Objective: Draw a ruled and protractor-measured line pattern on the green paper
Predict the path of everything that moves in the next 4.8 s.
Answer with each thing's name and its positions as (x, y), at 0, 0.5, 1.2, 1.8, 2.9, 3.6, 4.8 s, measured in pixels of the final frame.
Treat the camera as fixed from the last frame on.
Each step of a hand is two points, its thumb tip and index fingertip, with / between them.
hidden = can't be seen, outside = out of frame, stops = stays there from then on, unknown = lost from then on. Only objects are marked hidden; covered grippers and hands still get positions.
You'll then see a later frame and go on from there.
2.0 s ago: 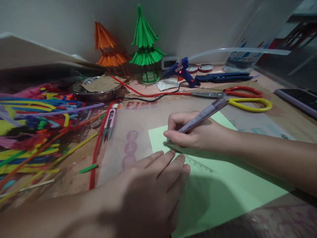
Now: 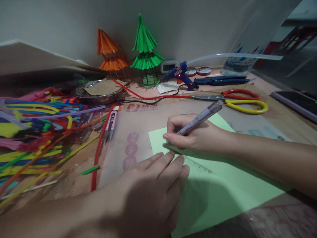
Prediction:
purple pen: (197, 121) (196, 121) (198, 122) (197, 124) (199, 124) (200, 121) (223, 127)
left hand: (184, 196)/(187, 168) (183, 196)/(186, 168) (182, 195)/(185, 166) (184, 196)/(187, 167) (186, 192)/(186, 166) (177, 194)/(185, 170) (176, 190)/(187, 172)
right hand: (163, 137)/(174, 140) (163, 137)/(174, 140) (164, 137)/(174, 140) (163, 138)/(174, 141) (166, 139)/(177, 142) (174, 142)/(188, 143) (195, 150)/(200, 150)

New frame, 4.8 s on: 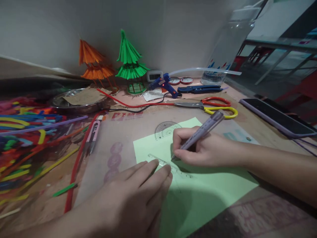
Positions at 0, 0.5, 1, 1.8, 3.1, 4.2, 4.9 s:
purple pen: (199, 134) (199, 138) (202, 140) (213, 139) (203, 137) (213, 126) (206, 134)
left hand: (160, 200)/(171, 179) (157, 202)/(172, 182) (158, 198)/(173, 181) (155, 208)/(175, 193) (161, 200)/(182, 183) (161, 202)/(182, 185) (162, 201)/(185, 185)
right hand: (176, 157)/(181, 156) (175, 161)/(180, 161) (178, 164)/(185, 166) (183, 173)/(192, 174) (180, 163)/(189, 168) (185, 161)/(196, 164) (188, 167)/(195, 168)

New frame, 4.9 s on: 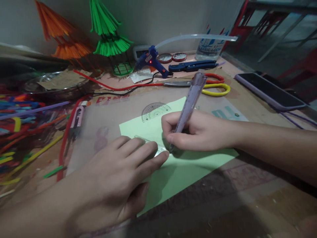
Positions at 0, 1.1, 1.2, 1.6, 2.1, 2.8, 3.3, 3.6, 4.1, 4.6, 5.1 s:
purple pen: (188, 109) (183, 115) (183, 115) (181, 116) (181, 116) (181, 115) (180, 115) (180, 115) (187, 100) (187, 111) (186, 110)
left hand: (147, 175)/(169, 160) (144, 177)/(168, 159) (145, 177)/(168, 159) (145, 177)/(168, 160) (145, 177)/(168, 158) (144, 179)/(167, 160) (143, 179)/(167, 160) (142, 179)/(167, 160) (143, 176)/(167, 158) (142, 175)/(163, 156) (142, 176)/(165, 157)
right hand: (169, 144)/(176, 144) (169, 145)/(178, 148) (170, 146)/(179, 149) (170, 147)/(180, 149) (170, 146)/(179, 148) (171, 146)/(179, 149) (171, 146)/(179, 148) (172, 146)/(180, 148) (163, 127)/(167, 129) (164, 142)/(180, 139) (166, 140)/(182, 138)

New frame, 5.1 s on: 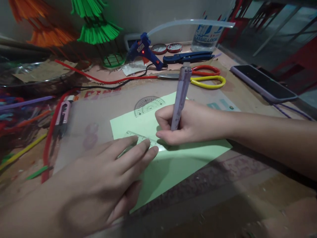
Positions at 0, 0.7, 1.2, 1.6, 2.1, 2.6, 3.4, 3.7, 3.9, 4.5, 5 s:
purple pen: (179, 102) (177, 103) (176, 103) (177, 102) (177, 101) (178, 96) (207, 102) (154, 100) (144, 96) (146, 97) (147, 97)
clear triangle ruler: (147, 143) (147, 143) (147, 144) (146, 143) (146, 144) (147, 143) (149, 146) (150, 146) (153, 147) stops
left hand: (134, 172)/(158, 152) (135, 172)/(158, 153) (134, 172)/(157, 154) (134, 173)/(157, 154) (135, 172)/(157, 153) (134, 173)/(157, 153) (143, 176)/(155, 151) (148, 179)/(154, 153) stops
right hand: (159, 135)/(176, 132) (158, 137)/(176, 133) (159, 136)/(175, 132) (159, 136)/(176, 133) (159, 136)/(175, 132) (155, 125)/(172, 124) (157, 128)/(153, 132) (133, 125)/(135, 126) (126, 120)/(130, 121) (130, 121)/(132, 123) (129, 122)/(133, 123)

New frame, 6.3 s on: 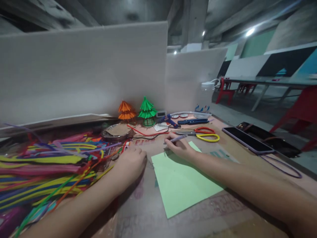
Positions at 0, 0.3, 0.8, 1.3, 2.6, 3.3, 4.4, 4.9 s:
purple pen: (176, 139) (180, 142) (175, 144) (175, 143) (174, 142) (177, 147) (148, 138) (196, 156)
clear triangle ruler: (153, 171) (155, 169) (155, 169) (155, 169) (155, 169) (155, 169) (155, 170) (173, 168)
green paper sheet: (184, 177) (184, 177) (184, 177) (184, 177) (184, 177) (184, 177) (184, 177) (191, 176)
left hand: (146, 160)/(144, 159) (154, 164)/(151, 156) (153, 157)/(153, 151) (141, 159)/(141, 153) (138, 151)/(137, 146) (150, 157)/(148, 154) (152, 155)/(151, 151) (168, 165)/(170, 166)
right hand: (162, 142)/(163, 142) (168, 139)/(167, 134) (169, 141)/(167, 139) (170, 141)/(167, 140) (167, 142)/(166, 138) (177, 151)/(173, 147) (141, 133)/(142, 131) (188, 152)/(191, 150)

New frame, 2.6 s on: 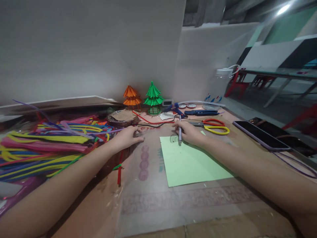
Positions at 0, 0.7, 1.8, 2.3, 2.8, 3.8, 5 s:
purple pen: (180, 132) (183, 136) (154, 125) (202, 147) (200, 142) (207, 151) (201, 160)
clear triangle ruler: (159, 156) (159, 156) (160, 157) (177, 156) (178, 155) (179, 158) (180, 160)
green paper sheet: (191, 160) (191, 160) (191, 160) (197, 165) (196, 169) (204, 181) (204, 188)
left hand: (143, 137)/(141, 133) (154, 145)/(153, 141) (156, 142)/(155, 138) (173, 153)/(175, 154) (173, 153)/(176, 153) (175, 172)/(180, 170) (174, 180)/(182, 169)
right hand: (172, 132)/(172, 127) (182, 141)/(178, 136) (147, 119)/(147, 118) (194, 142)/(197, 141) (193, 143)/(194, 139) (198, 153)/(201, 148) (190, 160)/(195, 158)

